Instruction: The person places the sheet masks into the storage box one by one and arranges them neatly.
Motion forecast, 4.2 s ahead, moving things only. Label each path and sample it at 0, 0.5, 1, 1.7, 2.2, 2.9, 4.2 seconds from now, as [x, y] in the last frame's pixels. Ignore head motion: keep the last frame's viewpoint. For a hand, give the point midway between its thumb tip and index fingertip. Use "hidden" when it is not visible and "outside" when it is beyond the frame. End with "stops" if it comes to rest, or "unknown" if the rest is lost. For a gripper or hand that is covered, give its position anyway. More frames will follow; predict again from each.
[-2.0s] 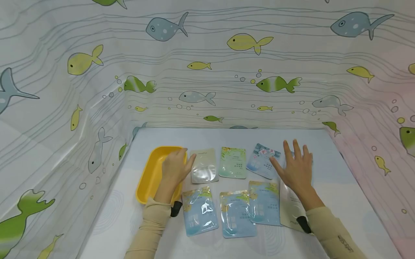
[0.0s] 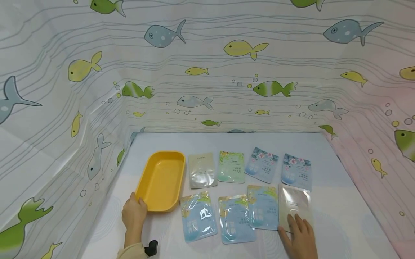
beige foil sheet mask packet: [296, 209] [296, 209] [296, 209] [297, 209] [297, 209] [298, 201] [291, 186]
right hand: [282, 223] [282, 230] [280, 230] [282, 227] [283, 225] [291, 216] [298, 195]

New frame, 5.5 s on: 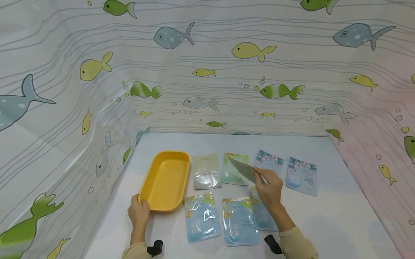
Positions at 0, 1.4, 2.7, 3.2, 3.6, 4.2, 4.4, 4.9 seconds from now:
beige foil sheet mask packet: [246, 171] [191, 161] [169, 159] [167, 174] [171, 176] [170, 181] stops
right hand: [251, 171] [193, 156] [167, 159] [157, 180] [157, 189] [153, 198] stops

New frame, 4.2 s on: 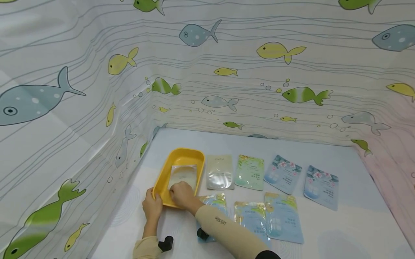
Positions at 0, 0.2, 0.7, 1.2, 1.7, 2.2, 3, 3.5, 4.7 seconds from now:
right hand: [167, 193] [167, 195] [169, 195] [168, 191] [172, 187] [184, 186] [199, 187] [212, 187] [242, 187]

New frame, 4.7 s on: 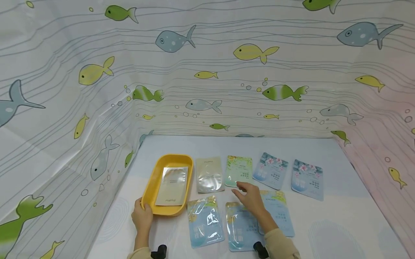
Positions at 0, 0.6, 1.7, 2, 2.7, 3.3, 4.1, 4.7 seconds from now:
right hand: [231, 188] [243, 193] [269, 203] [277, 207] [284, 211] [283, 215] stops

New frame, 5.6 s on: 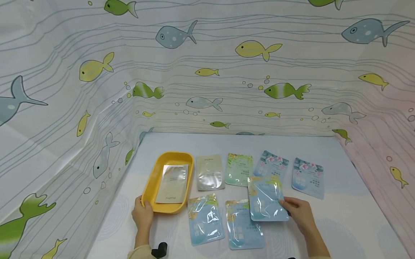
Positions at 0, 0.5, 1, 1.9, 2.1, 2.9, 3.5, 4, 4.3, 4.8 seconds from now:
light blue sheet mask packet with yellow floral top: [267, 198] [251, 187] [231, 178] [191, 174] [186, 175] [174, 180] [173, 183] [171, 188] stops
right hand: [279, 202] [262, 189] [241, 179] [198, 173] [193, 173] [180, 178] [174, 180] [172, 183] [173, 189] [174, 190]

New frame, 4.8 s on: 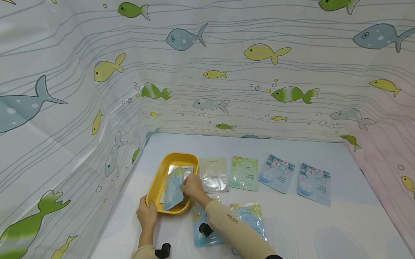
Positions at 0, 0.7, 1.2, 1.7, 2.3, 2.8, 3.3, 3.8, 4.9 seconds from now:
right hand: [179, 191] [177, 193] [175, 195] [175, 193] [174, 191] [182, 189] [192, 189] [198, 191] [236, 201]

